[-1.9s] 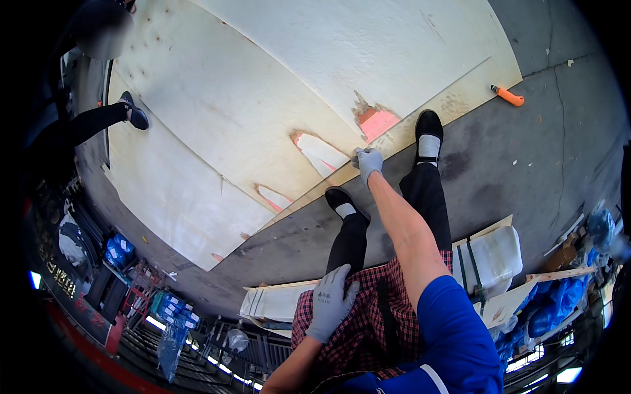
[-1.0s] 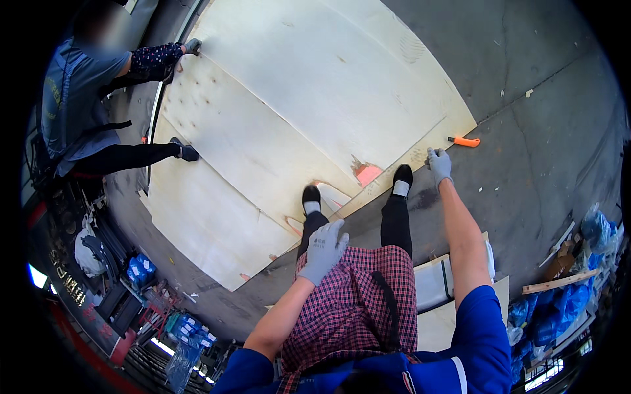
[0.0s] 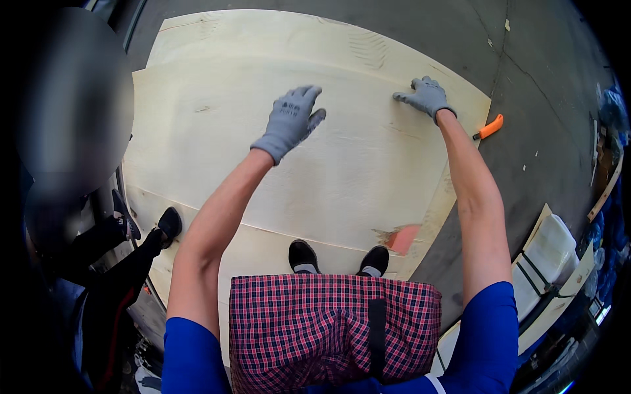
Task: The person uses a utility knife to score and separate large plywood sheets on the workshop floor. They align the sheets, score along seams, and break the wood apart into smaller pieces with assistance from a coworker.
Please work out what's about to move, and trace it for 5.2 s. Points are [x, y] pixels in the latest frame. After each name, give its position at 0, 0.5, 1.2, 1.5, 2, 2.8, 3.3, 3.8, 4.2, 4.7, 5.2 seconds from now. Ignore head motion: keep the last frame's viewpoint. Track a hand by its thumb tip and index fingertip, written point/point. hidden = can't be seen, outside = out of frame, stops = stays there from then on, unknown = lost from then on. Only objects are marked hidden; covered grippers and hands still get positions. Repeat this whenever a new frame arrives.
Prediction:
plywood sheet with a pink patch: [281, 158] [307, 154] [250, 290] [240, 327] [208, 315] hidden hidden hidden hidden hidden hidden
left hand: [325, 112]/[319, 90] [328, 111]/[323, 91] [315, 377]/[316, 375] outside outside [233, 360]/[223, 336] [218, 344]/[218, 332] [398, 379]/[391, 372] [418, 375]/[415, 369] [433, 370]/[431, 365] [426, 316]/[425, 314]
right hand: [398, 101]/[416, 86] [442, 148]/[437, 121] [421, 366]/[419, 362] [418, 392]/[418, 390] outside outside unknown

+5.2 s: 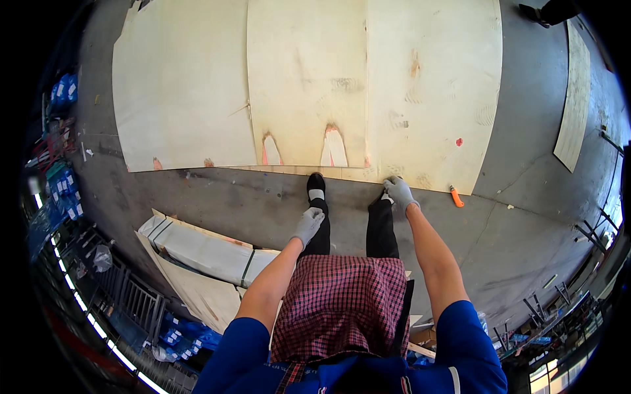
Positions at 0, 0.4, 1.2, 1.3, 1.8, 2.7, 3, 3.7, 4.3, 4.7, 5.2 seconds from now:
plywood sheet with two arch-shaped marks: [308, 64] [308, 64] [308, 64] [301, 95] [311, 87] [532, 152] [559, 169] [612, 233] [624, 218] hidden [600, 225]
left hand: [323, 214]/[321, 213] [305, 180]/[303, 180] [279, 155]/[269, 161] [260, 153]/[247, 160] [242, 164]/[244, 161] [355, 183]/[353, 179] [377, 177]/[377, 179] [389, 179]/[388, 180] [503, 186]/[497, 179] [459, 169]/[451, 170] [431, 172]/[425, 168]
right hand: [384, 181]/[384, 182] [368, 152]/[374, 147] [368, 147]/[381, 141] [364, 149]/[375, 142] [363, 142]/[375, 143] [476, 205]/[474, 209] [487, 205]/[486, 207] [537, 232]/[538, 228] [486, 218]/[491, 215] [464, 229]/[475, 225] [477, 239]/[472, 220]

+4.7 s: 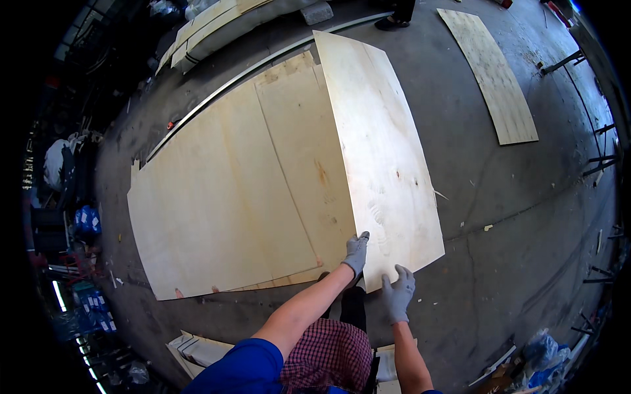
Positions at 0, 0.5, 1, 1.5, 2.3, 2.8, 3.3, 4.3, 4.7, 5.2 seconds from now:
orange utility knife: [424, 255] [424, 255] [424, 255] [420, 264] [413, 256] [410, 254] [409, 253] [420, 252] [427, 241] [432, 245]
plywood sheet with two arch-shaped marks: [383, 153] [388, 175] [364, 175] [359, 165] [360, 165] [364, 173] [355, 175] [361, 177] stops
left hand: [368, 233]/[366, 237] [347, 247]/[347, 246] [327, 233]/[327, 234] [324, 209]/[327, 211] [330, 224]/[329, 226] [335, 233]/[330, 238] [323, 204]/[315, 208] stops
right hand: [389, 278]/[402, 269] [431, 279]/[421, 266] [401, 257]/[395, 253] [409, 259]/[415, 254] [408, 254]/[412, 257] [406, 251]/[410, 256] [404, 250]/[408, 254] [418, 249]/[421, 252] [425, 238]/[432, 239] [428, 240]/[436, 244]

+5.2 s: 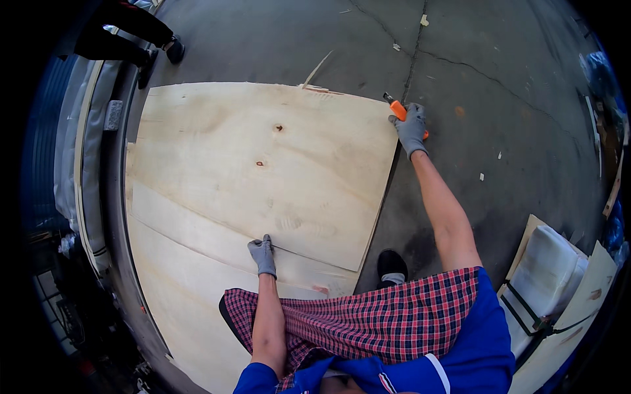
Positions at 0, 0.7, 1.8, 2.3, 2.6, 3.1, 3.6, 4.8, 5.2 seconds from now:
orange utility knife: [404, 115] [416, 111] [427, 105] [384, 113] [409, 111] [404, 113] [402, 109] stops
plywood sheet with two arch-shaped marks: [258, 164] [260, 163] [282, 161] [287, 176] [274, 166] [271, 169] stops
left hand: [266, 235]/[259, 240] [269, 235]/[261, 241] [291, 228]/[260, 218] [295, 232]/[269, 225] [287, 231]/[260, 226] [288, 235]/[280, 243] [289, 236]/[283, 243] [301, 240]/[291, 247] [305, 241]/[293, 247]
right hand: [393, 116]/[406, 108] [401, 111]/[410, 106] [411, 102]/[418, 99] [372, 119]/[386, 110] [399, 116]/[411, 110] [396, 118]/[404, 109] stops

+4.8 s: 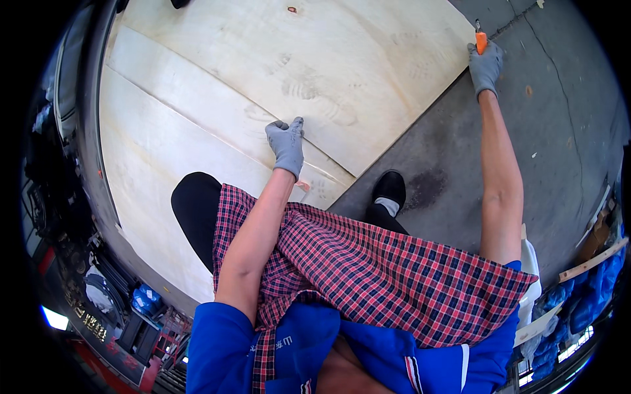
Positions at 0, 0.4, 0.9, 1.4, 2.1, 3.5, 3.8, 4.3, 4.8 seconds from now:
orange utility knife: [481, 45] [484, 44] [495, 48] [495, 50] [471, 44] [256, 97] [278, 65] [254, 46] [263, 45]
plywood sheet with two arch-shaped marks: [294, 32] [296, 27] [301, 28] [299, 17] [297, 18] outside stops
left hand: [301, 118]/[285, 122] [304, 121]/[287, 124] [306, 122]/[288, 123] [310, 124]/[290, 126] [310, 130]/[293, 125] [330, 278]/[328, 271] [371, 227]/[373, 217] [354, 192]/[362, 188] [341, 189]/[345, 184]
right hand: [469, 44]/[483, 46] [471, 44]/[486, 44] [483, 47]/[489, 50] [487, 49]/[497, 42] [461, 48]/[468, 37] [226, 89]/[243, 92] [252, 65]/[264, 68] [233, 53]/[243, 52] [242, 49]/[251, 44]

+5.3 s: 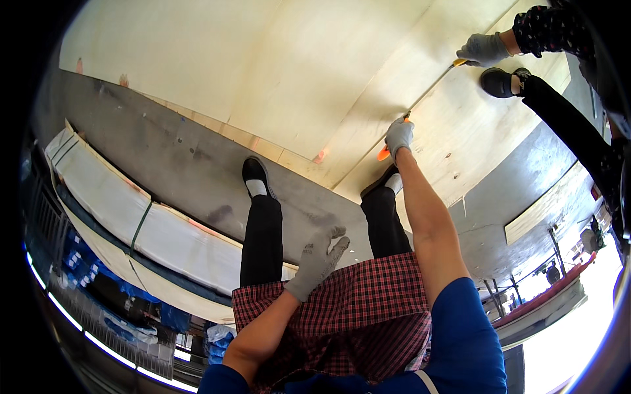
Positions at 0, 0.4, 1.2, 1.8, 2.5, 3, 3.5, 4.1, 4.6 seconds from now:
orange utility knife: [394, 138] [406, 142] [375, 177] [392, 152] [388, 142] [367, 165] [353, 189] [363, 161] [359, 177]
left hand: [345, 241]/[340, 233] [346, 255]/[342, 247] [312, 264]/[309, 254] [316, 263]/[312, 252] [322, 261]/[319, 250] [309, 264]/[307, 253] [309, 263]/[305, 252] [354, 266]/[349, 255] [407, 258]/[399, 248]
right hand: [399, 117]/[402, 126] [405, 119]/[402, 126] [376, 156]/[379, 162] [397, 130]/[392, 137] [393, 123]/[394, 130] [371, 147]/[374, 153] [358, 172]/[357, 176] [356, 166]/[366, 159] [358, 182]/[364, 172]

